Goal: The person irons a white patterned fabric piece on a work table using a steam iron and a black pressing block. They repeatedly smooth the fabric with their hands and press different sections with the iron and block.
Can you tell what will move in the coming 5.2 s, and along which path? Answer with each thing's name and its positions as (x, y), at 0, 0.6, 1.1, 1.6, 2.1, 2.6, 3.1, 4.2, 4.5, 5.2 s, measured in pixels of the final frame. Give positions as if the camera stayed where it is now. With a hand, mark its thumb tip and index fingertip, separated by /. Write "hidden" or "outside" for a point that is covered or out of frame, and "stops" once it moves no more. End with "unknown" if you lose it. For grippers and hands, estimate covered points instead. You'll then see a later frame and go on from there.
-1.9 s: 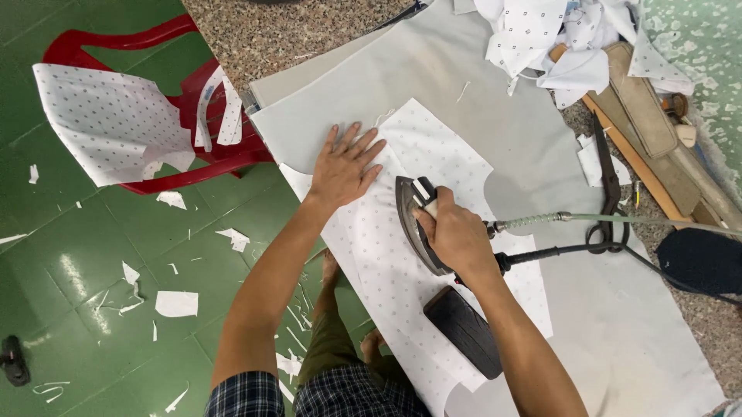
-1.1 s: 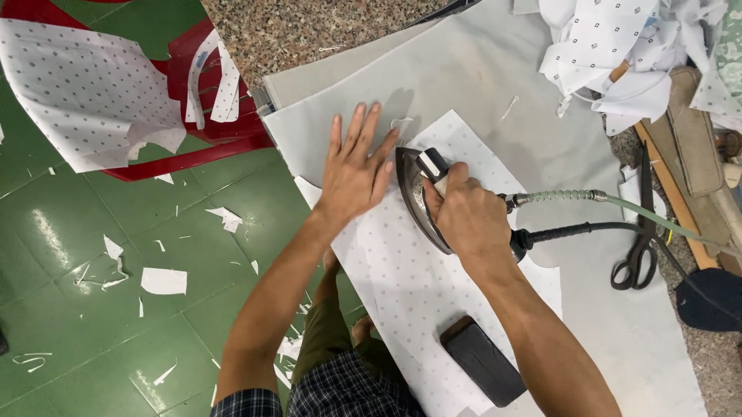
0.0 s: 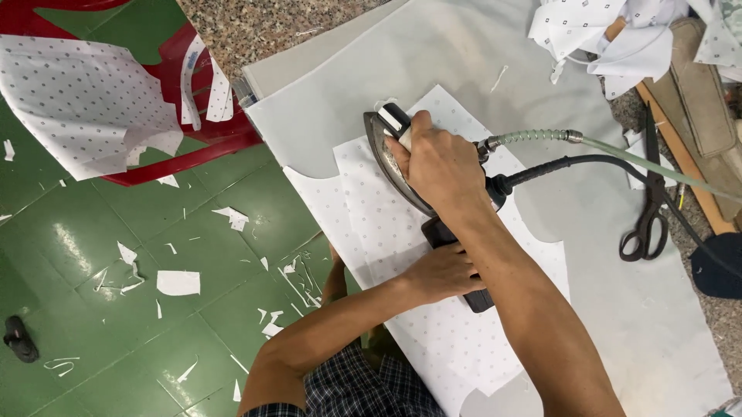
steam iron: (413, 160) (401, 135) (391, 123) (387, 113) (385, 107) (395, 124) (477, 275) (535, 369) (549, 378) (555, 385)
black pressing block: (459, 263) (452, 242) (453, 239) (454, 237) (457, 237) (359, 263) (389, 173) (489, 262) (484, 262) (506, 288)
left hand: (467, 280)/(481, 280) (447, 267)/(474, 261) (450, 268)/(481, 254) (450, 271)/(488, 252) (461, 249)/(491, 253) (371, 294)/(385, 256) (392, 202)/(425, 187) (464, 284)/(501, 283) (464, 280)/(494, 283) (482, 304)/(514, 306)
right hand: (388, 143)/(422, 137) (374, 114)/(407, 111) (366, 100)/(401, 91) (360, 89)/(396, 83) (358, 77)/(397, 70) (366, 97)/(397, 91) (458, 247)/(480, 255) (565, 355)/(549, 377) (581, 366)/(562, 385) (586, 374)/(570, 391)

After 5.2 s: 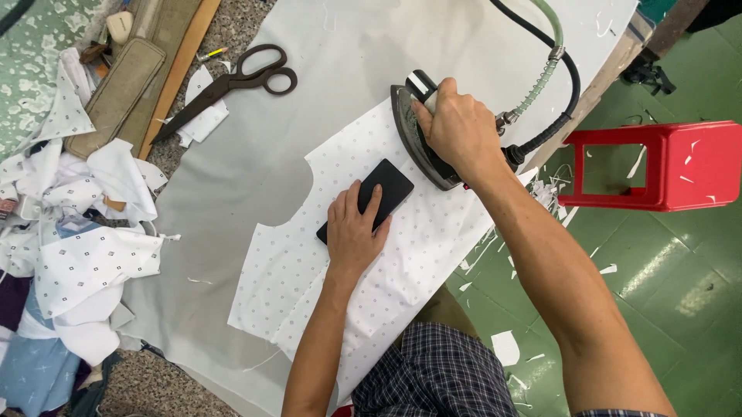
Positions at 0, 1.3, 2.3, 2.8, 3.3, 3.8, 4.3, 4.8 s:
steam iron: (439, 134) (468, 17) (480, 27) (480, 27) (480, 27) (480, 27) (472, 25) (447, 240)
black pressing block: (365, 205) (433, 121) (264, 404) (262, 411) stops
white patterned fabric piece: (365, 243) (365, 243) (372, 234) (366, 263) (364, 252) (361, 247) stops
left hand: (389, 216)/(380, 188) (459, 128)/(449, 99) (277, 382)/(246, 389) (368, 303)/(345, 299) (301, 288)/(274, 279) (383, 241)/(347, 231) (545, 174)/(513, 146) (370, 327)/(337, 326)
right hand: (416, 108)/(445, 106) outside (441, 233)/(441, 223) (372, 217)/(356, 211) (393, 170)/(381, 142) (503, 65)/outside (449, 14)/outside (449, 271)/(426, 242)

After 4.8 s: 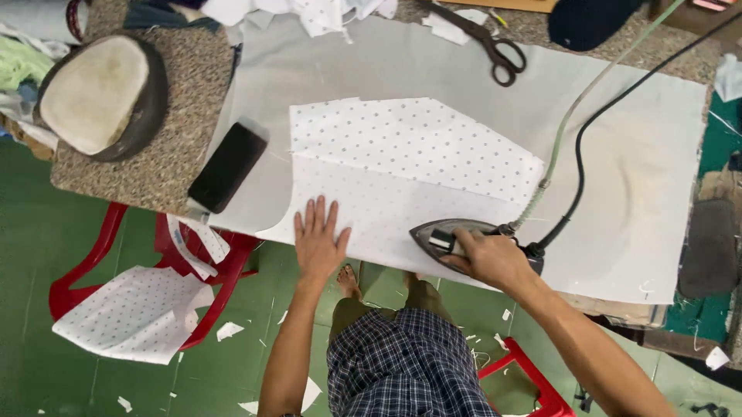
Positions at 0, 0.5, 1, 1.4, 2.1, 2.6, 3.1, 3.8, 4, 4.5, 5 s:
steam iron: (470, 244) (306, 206) (297, 200) (394, 223) (556, 266) (609, 206) (606, 203) stops
black pressing block: (227, 167) (229, 162) (244, 241) (303, 210) (438, 222) (489, 241) (247, 187) (211, 141) stops
white patterned fabric piece: (406, 188) (406, 188) (406, 188) (406, 188) (406, 188) (406, 188) (406, 188) (406, 191) (387, 193) stops
left hand: (351, 227)/(336, 202) (242, 175)/(216, 151) (253, 260)/(229, 239) (312, 228)/(315, 200) (442, 242)/(458, 217) (489, 261)/(507, 241) (258, 206)/(245, 179) (334, 204)/(315, 174) (313, 210)/(296, 182) (310, 219)/(293, 190) (469, 272)/(457, 235)
right hand: (445, 259)/(456, 232) (278, 209)/(300, 194) (262, 198)/(287, 187) (363, 211)/(384, 210) (545, 246)/(564, 248) (632, 185)/(654, 178) (580, 223)/(621, 206) (436, 232)/(455, 208) (417, 242)/(433, 218) (542, 242)/(555, 231) (588, 223)/(641, 205)

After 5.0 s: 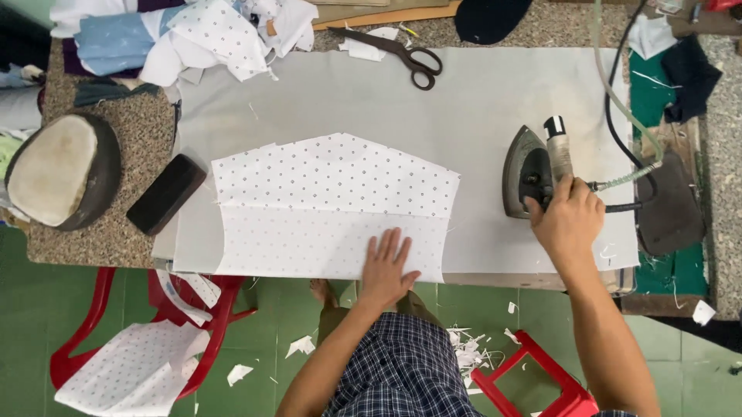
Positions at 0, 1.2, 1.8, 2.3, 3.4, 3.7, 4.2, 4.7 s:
steam iron: (539, 176) (336, 256) (317, 252) (284, 230) (293, 197) (289, 197) (331, 144) (309, 246)
black pressing block: (166, 195) (166, 195) (166, 195) (166, 195) (175, 210) (237, 251) (287, 195) (293, 150)
right hand: (528, 203)/(569, 176) (330, 256)/(358, 249) (307, 244)/(337, 251) (260, 230)/(283, 220) (256, 182)/(283, 186) (263, 187)/(288, 185) (304, 140)/(327, 133) (288, 243)/(311, 236)

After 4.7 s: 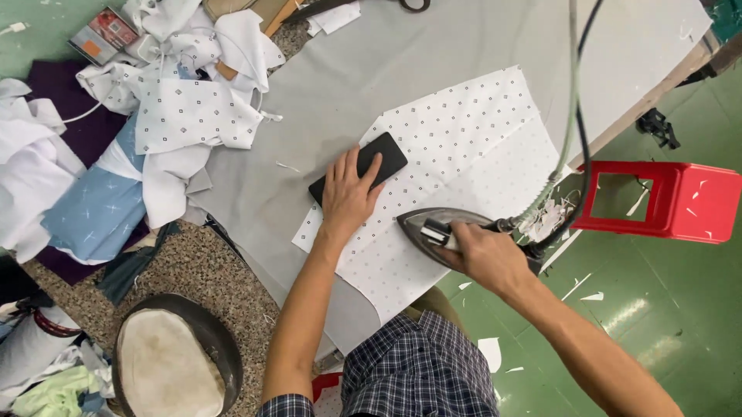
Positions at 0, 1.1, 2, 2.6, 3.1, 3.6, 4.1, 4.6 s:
steam iron: (461, 240) (434, 228) (431, 178) (450, 215) (379, 245) (383, 244) (389, 245) (401, 247)
black pressing block: (357, 171) (339, 237) (298, 270) (274, 290) (274, 290) (291, 314) (507, 235) (483, 179)
left hand: (381, 184)/(380, 157) (369, 240)/(349, 219) (324, 264)/(302, 253) (393, 262)/(365, 251) (343, 286)/(312, 279) (310, 299)/(275, 307) (525, 224)/(497, 216) (499, 171)/(495, 154)
right hand: (440, 253)/(454, 230) (414, 236)/(416, 199) (474, 191)/(450, 173) (454, 246)/(434, 224) (373, 270)/(366, 243) (369, 274)/(369, 246) (433, 235)/(385, 235) (386, 273)/(375, 244)

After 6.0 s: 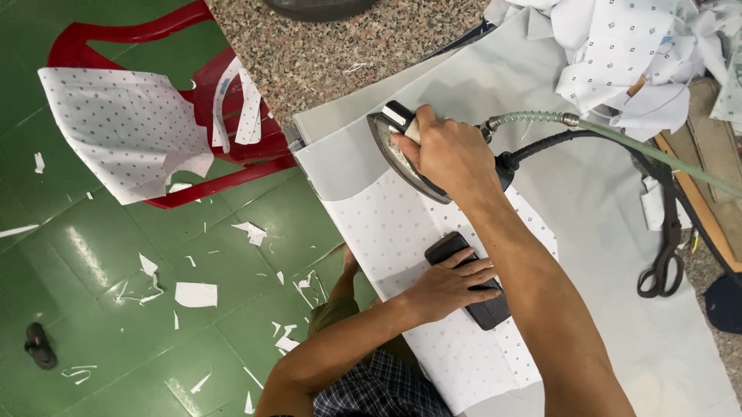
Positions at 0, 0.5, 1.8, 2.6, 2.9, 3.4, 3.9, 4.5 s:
steam iron: (427, 154) (576, 233) outside (457, 330) (496, 326) (517, 326) (526, 355) (518, 370)
black pressing block: (470, 280) (425, 201) (467, 277) (416, 223) (438, 228) (445, 232) (463, 256) (477, 273)
left hand: (458, 296)/(497, 292) (415, 231)/(453, 208) (458, 298)/(487, 292) (402, 239)/(433, 246) (425, 246)/(453, 250) (432, 252)/(460, 256) (446, 276)/(473, 282) (463, 291)/(489, 295)
right hand: (397, 139)/(427, 125) (542, 226)/(580, 212) outside (442, 304)/(470, 309) (482, 297)/(502, 313) (516, 296)/(526, 312) (529, 326)/(537, 344) (525, 343)/(531, 360)

